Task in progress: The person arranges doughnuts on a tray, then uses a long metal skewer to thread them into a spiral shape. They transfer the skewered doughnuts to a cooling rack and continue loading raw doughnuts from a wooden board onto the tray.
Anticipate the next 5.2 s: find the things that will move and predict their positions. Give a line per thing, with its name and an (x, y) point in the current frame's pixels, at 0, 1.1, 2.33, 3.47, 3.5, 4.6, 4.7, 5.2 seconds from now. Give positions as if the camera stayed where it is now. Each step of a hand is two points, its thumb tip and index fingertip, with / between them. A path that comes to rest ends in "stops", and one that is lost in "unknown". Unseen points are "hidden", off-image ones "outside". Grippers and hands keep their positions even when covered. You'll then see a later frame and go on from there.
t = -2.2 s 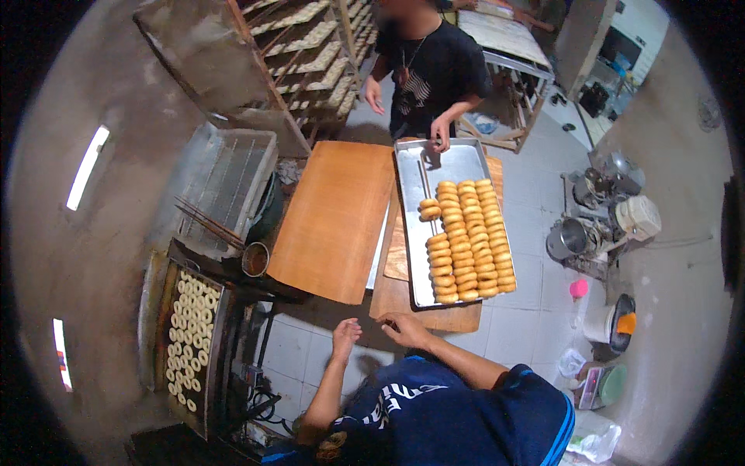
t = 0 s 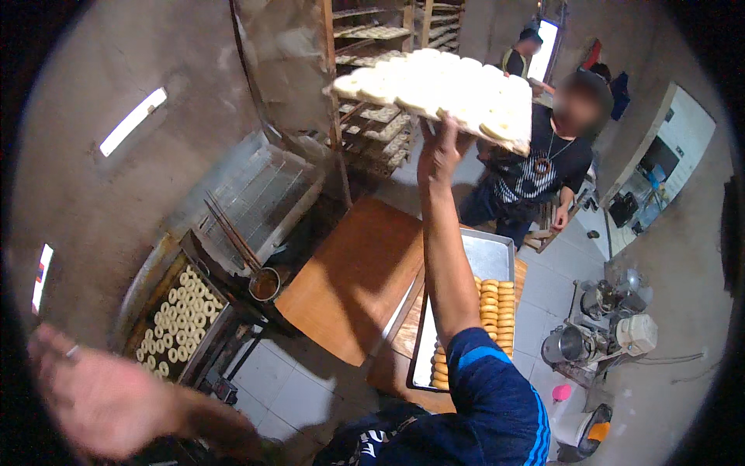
wooden board of raw doughnuts: (436, 96) (341, 347) (300, 401) (302, 404) (298, 404) (287, 410) (279, 407) (283, 420)
right hand: (451, 117)/(478, 111) (434, 223)/(409, 232) (238, 311)/(227, 315) (244, 339)/(233, 344) (238, 334)/(227, 337) (242, 325)/(229, 336) (252, 329)/(238, 341) (233, 330)/(223, 336)

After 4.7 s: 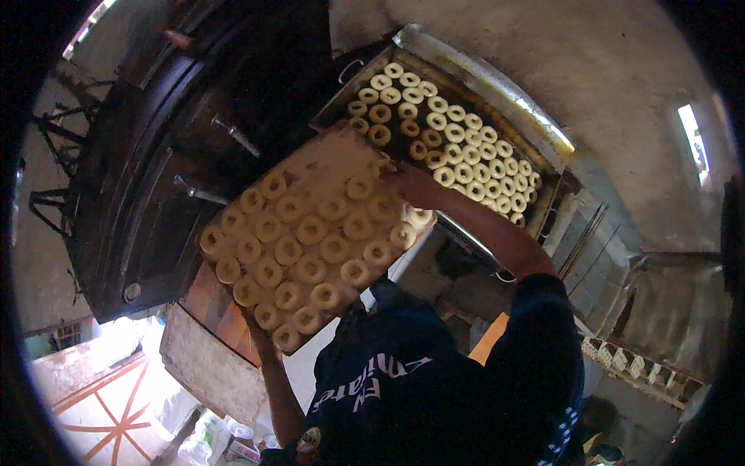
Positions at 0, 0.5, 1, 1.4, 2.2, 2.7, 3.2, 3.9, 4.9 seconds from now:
wooden board of raw doughnuts: (314, 233) (300, 241) (307, 233) (299, 242) (302, 236) (258, 325) (207, 422) (213, 380) (215, 383)
left hand: (240, 314)/(250, 298) (232, 318)/(244, 301) (229, 309)/(240, 293) (228, 313)/(237, 296) (220, 313)/(227, 299) (222, 403)/(224, 386) (255, 449)/(248, 433) (261, 407)/(263, 397) (302, 324)/(305, 317)
right hand: (400, 189)/(382, 175) (394, 166)/(383, 152) (392, 180)/(380, 169) (408, 205)/(397, 191) (415, 175)/(412, 160) (367, 277)/(364, 272) (314, 330)/(310, 323) (262, 325)/(267, 319) (297, 321)/(304, 316)

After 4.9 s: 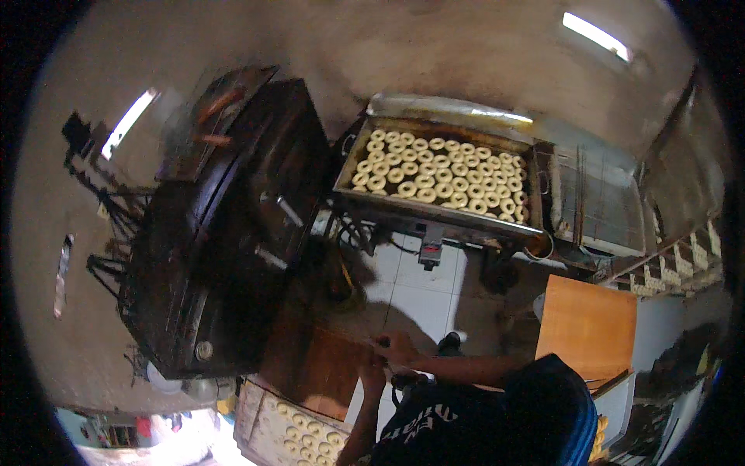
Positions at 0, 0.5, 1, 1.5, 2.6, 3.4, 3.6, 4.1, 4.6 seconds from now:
short wooden turning stick: hidden (512, 250) (589, 236) (580, 238) (556, 252) (547, 219) (544, 204) (544, 242) (542, 218)
short wooden turning stick: hidden (443, 257) (508, 209) (503, 221) (507, 191) (502, 172) (492, 173) (497, 184) (491, 172)
left hand: (379, 359)/(380, 354) (437, 268)/(438, 264) (503, 212)/(504, 211) (498, 222)/(497, 224) (507, 195)/(504, 195) (500, 174)/(497, 174) (491, 174)/(489, 174) (495, 185)/(494, 186) (490, 172)/(488, 170)
right hand: (372, 347)/(377, 344) (517, 283)/(515, 278) (570, 236)/(570, 237) (570, 234)/(569, 232) (548, 252)/(546, 241) (543, 220)/(546, 210) (532, 208)/(539, 201) (540, 242)/(539, 235) (539, 221)/(539, 212)

